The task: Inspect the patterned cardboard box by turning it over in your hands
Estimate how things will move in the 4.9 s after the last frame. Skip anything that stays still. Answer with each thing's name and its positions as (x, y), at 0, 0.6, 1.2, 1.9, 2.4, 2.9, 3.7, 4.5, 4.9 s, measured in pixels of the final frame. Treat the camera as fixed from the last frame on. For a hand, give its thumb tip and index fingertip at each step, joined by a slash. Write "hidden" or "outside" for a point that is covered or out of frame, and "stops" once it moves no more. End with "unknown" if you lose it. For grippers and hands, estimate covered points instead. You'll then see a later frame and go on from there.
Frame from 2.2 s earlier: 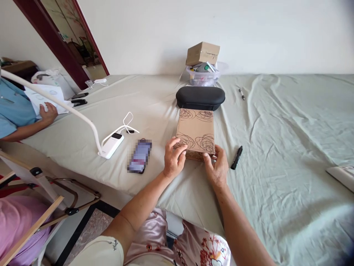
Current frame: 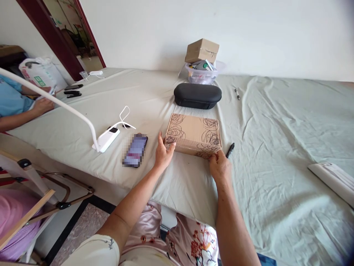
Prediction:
patterned cardboard box: (194, 135) (203, 143) (199, 138) (197, 137) (194, 135) (188, 132) (193, 122) (197, 121) (189, 129)
left hand: (174, 142)/(162, 131) (175, 148)/(170, 134) (180, 148)/(188, 138) (185, 151)/(193, 141) (183, 149)/(188, 137) (174, 144)/(177, 133) (176, 145)/(169, 134) (180, 149)/(175, 138) (184, 147)/(182, 150)
right hand: (211, 154)/(213, 158) (238, 155)/(242, 148) (208, 152)/(210, 141) (212, 152)/(225, 139) (203, 152)/(211, 145) (206, 150)/(219, 142) (201, 154)/(214, 138) (199, 150)/(209, 139) (216, 155)/(222, 145)

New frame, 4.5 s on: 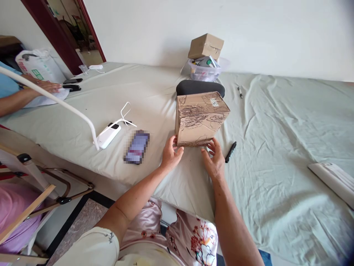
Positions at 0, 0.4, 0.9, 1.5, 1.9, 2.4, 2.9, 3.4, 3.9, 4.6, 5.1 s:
patterned cardboard box: (200, 118) (192, 126) (191, 127) (181, 129) (181, 130) (184, 126) (198, 130) (188, 127) (194, 128) (191, 128) (196, 129)
left hand: (182, 147)/(177, 136) (187, 144)/(184, 147) (183, 144)/(185, 155) (188, 148)/(191, 135) (187, 148)/(190, 136) (195, 153)/(185, 135) (189, 149)/(182, 131) (176, 140)/(170, 126) (173, 134)/(170, 129) (174, 137)/(168, 135) (193, 152)/(170, 127)
right hand: (202, 148)/(211, 137) (219, 153)/(225, 143) (217, 152)/(220, 145) (199, 155)/(198, 147) (206, 155)/(206, 148) (195, 153)/(196, 155) (218, 151)/(224, 147) (209, 149)/(208, 142) (195, 151)/(214, 137) (198, 152)/(205, 142) (190, 156)/(196, 146)

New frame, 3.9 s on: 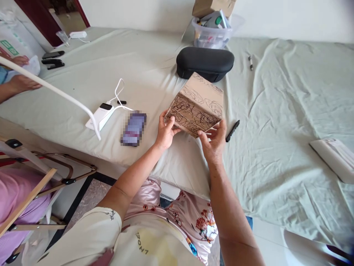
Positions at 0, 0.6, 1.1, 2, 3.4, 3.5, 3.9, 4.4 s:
patterned cardboard box: (196, 105) (194, 104) (198, 105) (206, 109) (199, 111) (202, 104) (204, 107) (202, 109)
left hand: (173, 112)/(169, 108) (174, 116)/(167, 115) (194, 131)/(169, 105) unknown
right hand: (197, 131)/(218, 114) (200, 131)/(208, 120) (191, 135)/(197, 125) (204, 131)/(215, 121) unknown

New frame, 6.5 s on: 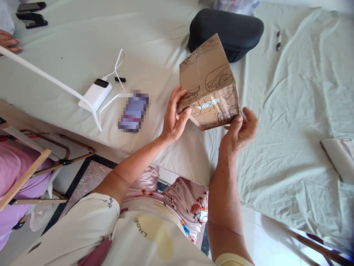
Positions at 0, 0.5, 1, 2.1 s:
patterned cardboard box: (209, 83) (212, 85) (208, 84) (221, 91)
left hand: (187, 110)/(184, 89) (173, 99)/(177, 91) (178, 103)/(167, 89) (191, 111)/(204, 101)
right hand: (238, 116)/(240, 108) (204, 119)/(219, 107) (194, 124)/(200, 124) (201, 126)/(203, 111)

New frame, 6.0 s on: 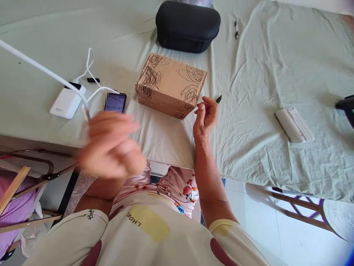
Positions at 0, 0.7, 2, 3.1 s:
patterned cardboard box: (171, 86) (170, 83) (183, 76) (188, 64)
right hand: (202, 105)/(200, 97) (196, 106)/(193, 99) (207, 101)/(206, 99) (196, 104)/(208, 88)

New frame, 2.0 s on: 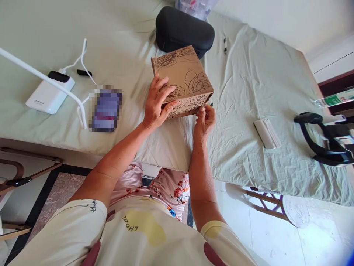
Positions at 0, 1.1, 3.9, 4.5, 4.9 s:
patterned cardboard box: (182, 81) (187, 70) (178, 88) (182, 91) (182, 90)
left hand: (175, 103)/(175, 89) (149, 86)/(160, 90) (159, 89)/(148, 69) (161, 91)/(150, 69) (159, 91)/(155, 72)
right hand: (203, 107)/(200, 106) (193, 109)/(204, 95) unknown

